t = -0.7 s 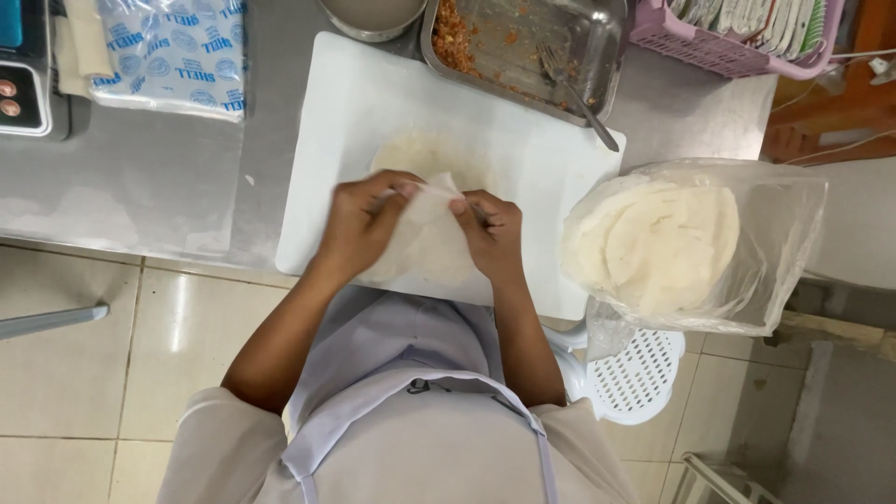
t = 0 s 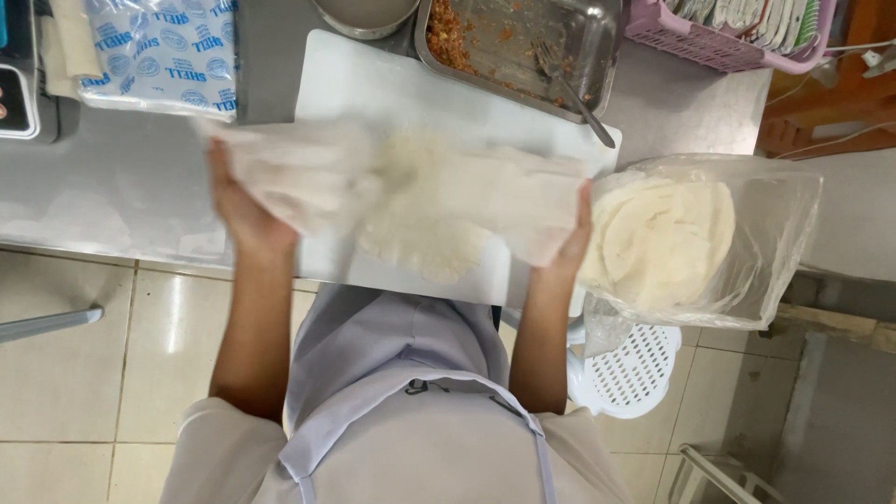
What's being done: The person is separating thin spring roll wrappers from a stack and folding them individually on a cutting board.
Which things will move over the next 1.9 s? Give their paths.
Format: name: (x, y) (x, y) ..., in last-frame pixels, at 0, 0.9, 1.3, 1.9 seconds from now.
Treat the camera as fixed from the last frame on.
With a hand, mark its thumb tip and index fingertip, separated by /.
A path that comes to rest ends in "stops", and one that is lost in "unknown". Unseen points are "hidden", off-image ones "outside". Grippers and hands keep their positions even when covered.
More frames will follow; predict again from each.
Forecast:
thin round spring roll wrapper: (297, 175) (425, 204) (435, 198) (441, 197)
thin round spring roll wrapper: (515, 199) (652, 241) stops
left hand: (221, 135)/(247, 118) (357, 197)/(340, 186) (385, 192)/(387, 190) (417, 218)/(412, 207)
right hand: (579, 175)/(555, 168) (752, 281)/(803, 299) (508, 220)/(516, 199) (430, 222)/(423, 222)

